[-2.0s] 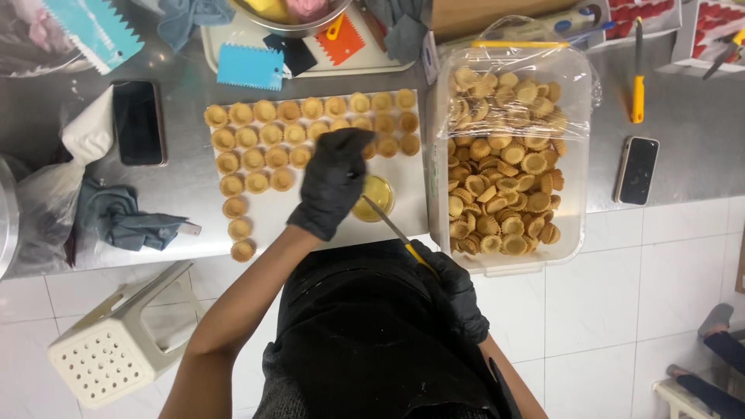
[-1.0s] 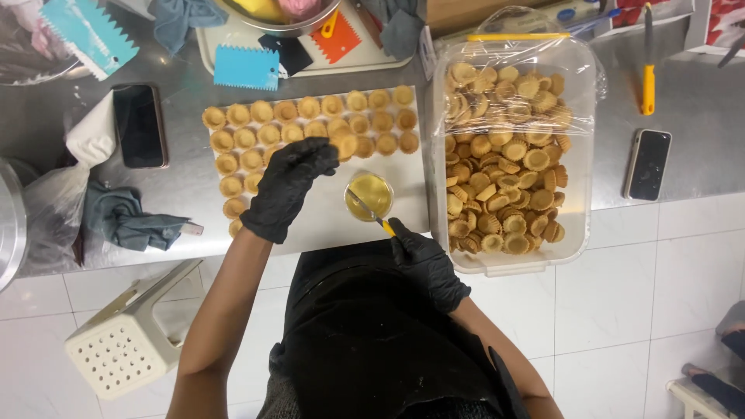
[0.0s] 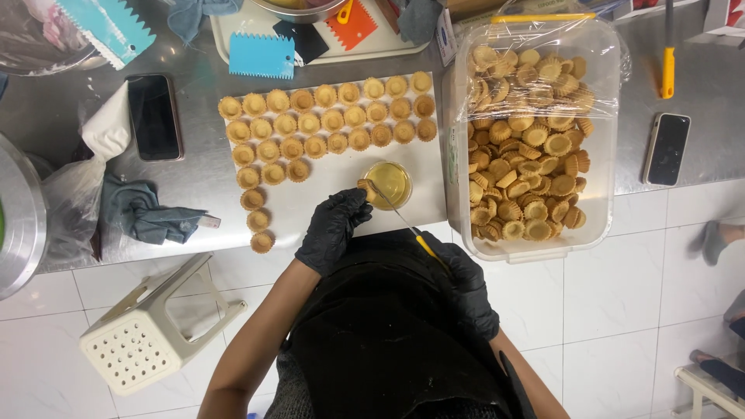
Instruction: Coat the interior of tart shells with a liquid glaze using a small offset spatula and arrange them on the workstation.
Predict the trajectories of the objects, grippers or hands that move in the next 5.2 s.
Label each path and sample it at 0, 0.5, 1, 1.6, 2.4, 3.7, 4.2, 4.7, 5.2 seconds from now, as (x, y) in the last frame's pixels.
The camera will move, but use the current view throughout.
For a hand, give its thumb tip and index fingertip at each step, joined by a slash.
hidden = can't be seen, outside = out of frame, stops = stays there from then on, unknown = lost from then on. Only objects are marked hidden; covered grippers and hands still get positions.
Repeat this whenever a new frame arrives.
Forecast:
yellow-handled offset spatula: (413, 230) (413, 218) (415, 221) (417, 235) (437, 224) (417, 203) (406, 227) (418, 236) (399, 217)
small tart shell: (365, 190) (373, 193) (325, 169) stops
small tart shell: hidden hidden hidden hidden (362, 144) (285, 198) (274, 198) stops
left hand: (356, 196)/(363, 195) (358, 201)/(366, 198) (324, 183)/(324, 173) (493, 171)/(491, 171) (356, 161)/(356, 156) (291, 203)/(288, 225) (330, 183)/(326, 160) (488, 181)/(485, 183) (331, 181)/(340, 172)
right hand: (435, 265)/(430, 242) (437, 260)/(429, 239) (446, 257)/(433, 236) (431, 265)/(429, 236) (463, 252)/(446, 233) (437, 248)/(432, 221) (433, 265)/(424, 236) (431, 262)/(428, 234) (414, 235)/(406, 220)

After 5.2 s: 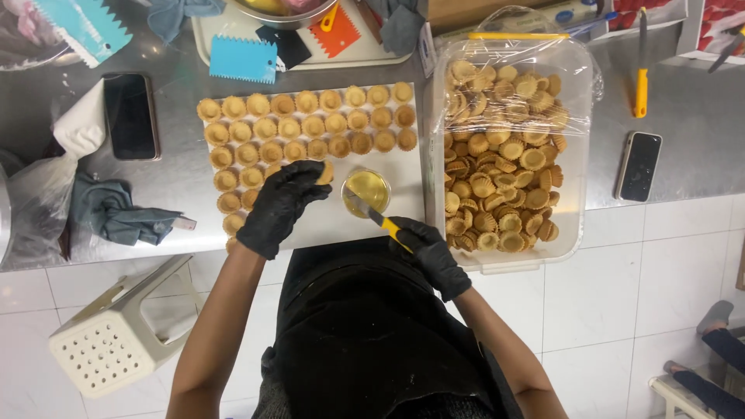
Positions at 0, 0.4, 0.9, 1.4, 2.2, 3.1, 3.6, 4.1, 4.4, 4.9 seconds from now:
yellow-handled offset spatula: (380, 219) (402, 230) (396, 236) (402, 224) (387, 225) (385, 211) (400, 216) (396, 223) (401, 216) (389, 216)
small tart shell: (322, 172) (328, 189) (359, 197) (343, 199) (281, 197) (275, 189) stops
small tart shell: hidden hidden hidden hidden hidden hidden (320, 168) (358, 185) (367, 193) (312, 187)
left hand: (311, 181)/(320, 172) (320, 196)/(328, 195) (352, 200)/(360, 200) (344, 216)/(341, 205) (293, 210)/(282, 209) (484, 202)/(488, 199) (313, 177)/(313, 153) (350, 192)/(353, 174) (354, 200)/(356, 184) (314, 208)/(321, 194)
right hand: (395, 236)/(387, 221) (427, 260)/(416, 242) (419, 286)/(413, 255) (416, 266)/(414, 238) (410, 269)/(402, 234) (413, 235)/(410, 219) (427, 234)/(412, 224) (421, 267)/(414, 241) (416, 261)/(413, 233) (406, 260)/(399, 225)

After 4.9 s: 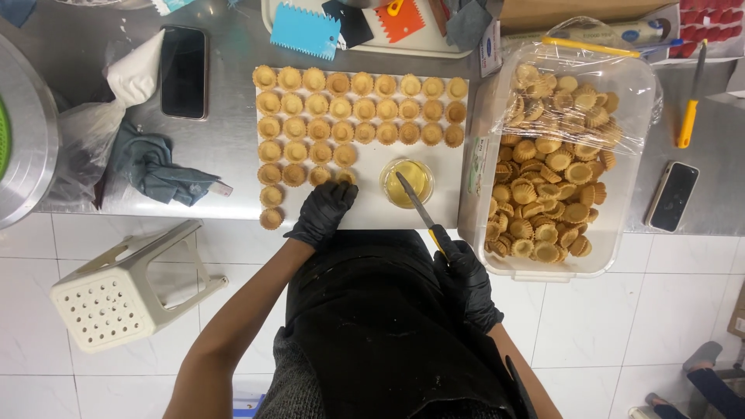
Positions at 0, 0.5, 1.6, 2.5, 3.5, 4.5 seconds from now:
yellow-handled offset spatula: (426, 218) (423, 241) (427, 220) (421, 216) (414, 246) (410, 209)
small tart shell: hidden hidden (385, 201) (393, 198) (278, 190) (278, 190)
left hand: (343, 199)/(353, 186) (441, 207)/(456, 193) (375, 208)/(386, 202) (381, 206)/(384, 207) (454, 210)/(464, 202) (357, 205)/(360, 200)
right hand: (437, 263)/(437, 228) (433, 267)/(430, 232) (449, 240)/(437, 230) (420, 261)/(423, 230) (414, 255)/(417, 226) (429, 229)/(419, 220)

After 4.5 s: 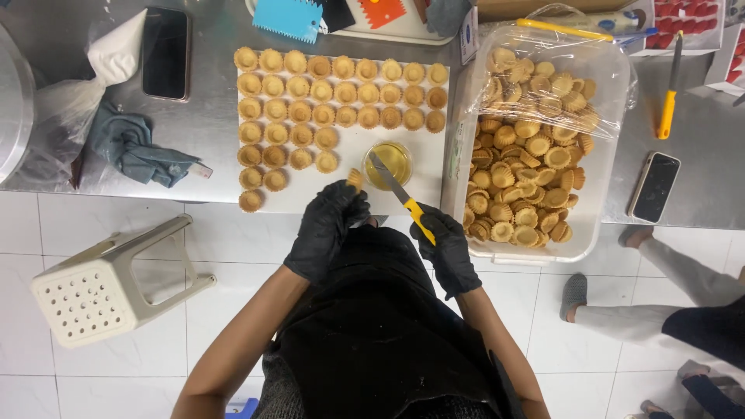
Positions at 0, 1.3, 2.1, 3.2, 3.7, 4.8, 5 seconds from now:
yellow-handled offset spatula: (405, 199) (415, 200) (403, 199) (381, 187) (397, 211) (398, 200) (397, 201)
small tart shell: (355, 179) (307, 182) (292, 178) stops
small tart shell: hidden hidden hidden (459, 200) (345, 164) (318, 181) (321, 178)
left hand: (353, 192)/(355, 188) (307, 198)/(309, 185) (484, 195)/(481, 195) (437, 202)/(452, 200) (333, 172)/(339, 167) (317, 210)/(320, 182) (317, 197)/(320, 181)
right hand: (423, 218)/(413, 210) (421, 237)/(422, 208) (414, 243)/(418, 223) (404, 226)/(409, 205) (416, 243)/(411, 228) (405, 238)/(408, 208) (406, 239)/(409, 208)

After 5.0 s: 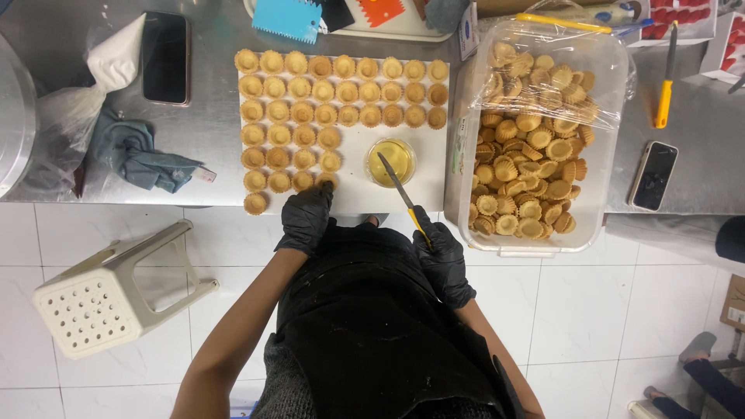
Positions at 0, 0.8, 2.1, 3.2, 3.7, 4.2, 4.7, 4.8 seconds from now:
yellow-handled offset spatula: (406, 200) (398, 194) (379, 174) (416, 201) (402, 199) (398, 206) (390, 195) (387, 194)
small tart shell: hidden hidden (437, 186) (367, 181) (281, 217) (278, 213) stops
left hand: (324, 201)/(326, 184) (479, 192)/(478, 193) (429, 206)/(425, 190) (372, 189)/(374, 182) (281, 230)/(278, 223) (310, 218)/(303, 208) (497, 163)/(496, 158) (496, 161)/(499, 158)
right hand: (417, 237)/(418, 207) (412, 243)/(416, 220) (400, 212)/(406, 193) (421, 243)/(422, 213) (412, 236)/(412, 210) (411, 240)/(411, 213) (411, 246)/(408, 232) (411, 246)/(408, 230)

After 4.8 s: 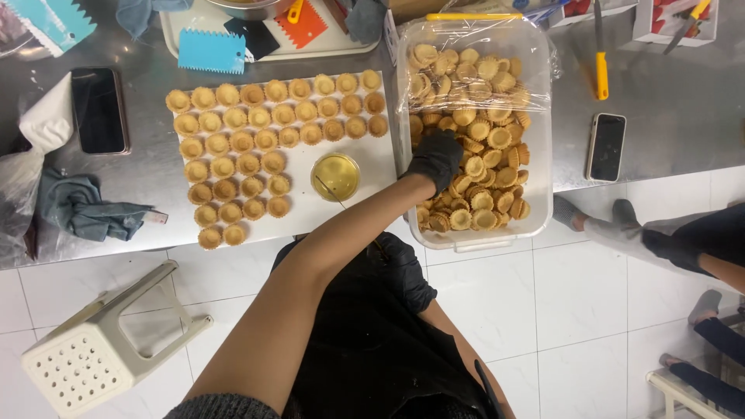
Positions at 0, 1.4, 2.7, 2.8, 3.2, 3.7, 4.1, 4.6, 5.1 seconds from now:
yellow-handled offset spatula: (343, 206) (363, 216) (365, 229) (344, 199) (349, 199) (350, 201) (362, 214) (366, 210) (357, 211)
small tart shell: hidden (329, 184) (255, 231) stops
small tart shell: hidden hidden hidden hidden hidden (348, 217) (315, 182) (336, 188) (283, 230)
left hand: (447, 158)/(450, 154) (327, 190)/(330, 191) (363, 199)/(367, 197) (420, 178)/(426, 170) (478, 145)/(472, 147) (330, 231)/(346, 219) (309, 194)/(315, 191) (330, 203)/(334, 198) (280, 249)/(283, 232)
right hand: (374, 253)/(369, 238) (383, 266)/(376, 235) (372, 247)/(369, 220) (372, 245)/(373, 233) (375, 244)/(375, 221) (376, 224)/(370, 219) (391, 253)/(382, 229) (386, 252)/(377, 237) (377, 246)/(369, 218)

